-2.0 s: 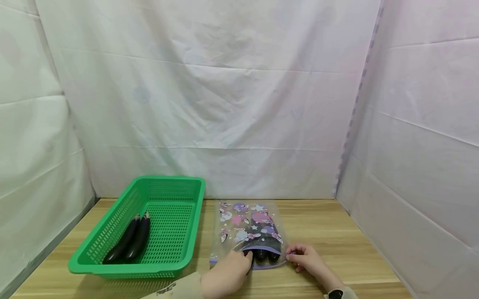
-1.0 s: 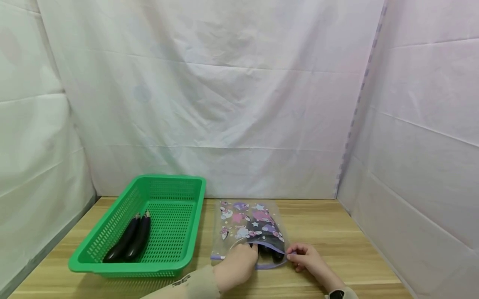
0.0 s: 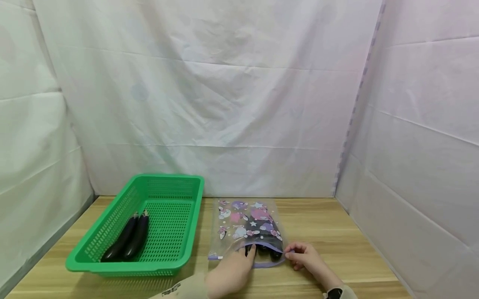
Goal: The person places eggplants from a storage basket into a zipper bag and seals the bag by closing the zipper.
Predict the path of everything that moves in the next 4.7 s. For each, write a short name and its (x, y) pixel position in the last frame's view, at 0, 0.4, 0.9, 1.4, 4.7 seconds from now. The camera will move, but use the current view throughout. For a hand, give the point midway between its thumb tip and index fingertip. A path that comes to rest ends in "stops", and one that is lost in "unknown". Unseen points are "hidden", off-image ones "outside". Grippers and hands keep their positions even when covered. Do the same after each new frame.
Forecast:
dark purple eggplant: (138, 238) (138, 238) (138, 238) (138, 238) (155, 229)
left hand: (250, 259) (250, 275) (251, 280) (253, 283) (161, 224)

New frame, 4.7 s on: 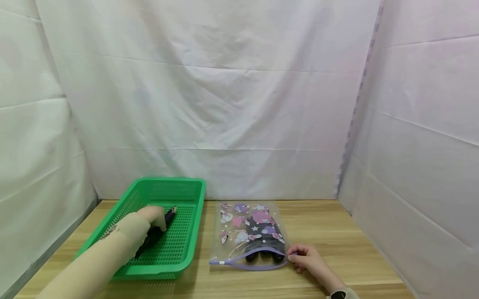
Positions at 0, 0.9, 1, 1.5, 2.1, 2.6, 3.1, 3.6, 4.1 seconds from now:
dark purple eggplant: (157, 232) (156, 228) (156, 228) (155, 225) (154, 219) (153, 216) (153, 215) (160, 214) (173, 219)
left hand: (163, 227) (164, 222) (164, 221) (163, 217) (161, 210) (161, 208) (161, 208) (167, 209) (179, 216)

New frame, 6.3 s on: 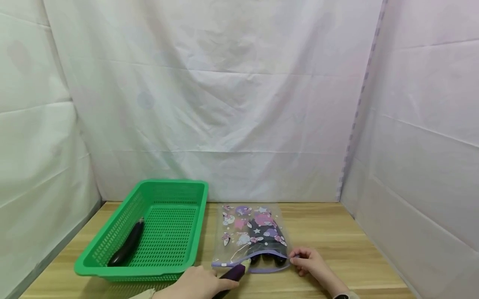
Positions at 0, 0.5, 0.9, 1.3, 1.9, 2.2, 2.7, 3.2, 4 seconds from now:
dark purple eggplant: (223, 287) (223, 286) (226, 284) (231, 282) (237, 274) (239, 268) (242, 262) (243, 260) (243, 258)
left hand: (236, 298) outside (236, 298) (241, 297) (240, 293) (240, 291) (240, 288) (243, 288) (244, 284)

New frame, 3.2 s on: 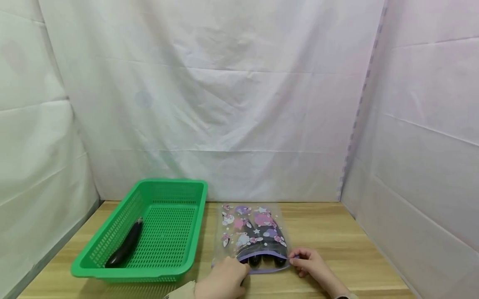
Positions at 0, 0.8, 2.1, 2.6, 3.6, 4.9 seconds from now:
dark purple eggplant: (242, 261) (243, 259) (243, 257) (243, 252) (242, 246) (242, 242)
left hand: (242, 289) (244, 285) (245, 286) (244, 280) (242, 270) (242, 261)

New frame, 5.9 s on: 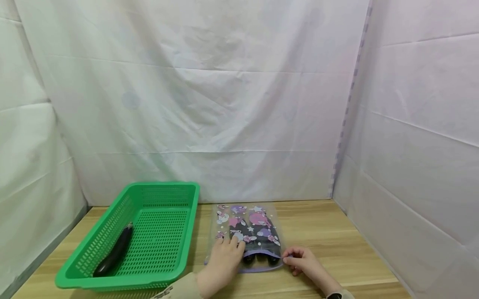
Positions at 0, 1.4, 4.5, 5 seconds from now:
left hand: (237, 257) (222, 262) unknown

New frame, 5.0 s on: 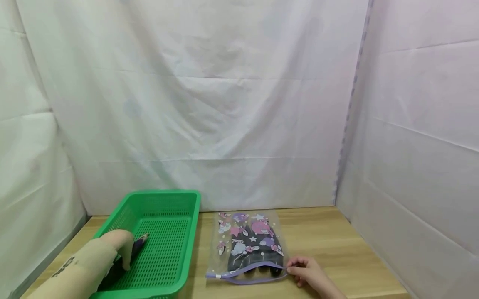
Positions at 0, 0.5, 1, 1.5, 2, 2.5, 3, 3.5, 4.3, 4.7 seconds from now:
dark purple eggplant: hidden (120, 266) (118, 267) (128, 259) (142, 251) (142, 248) (139, 248) stops

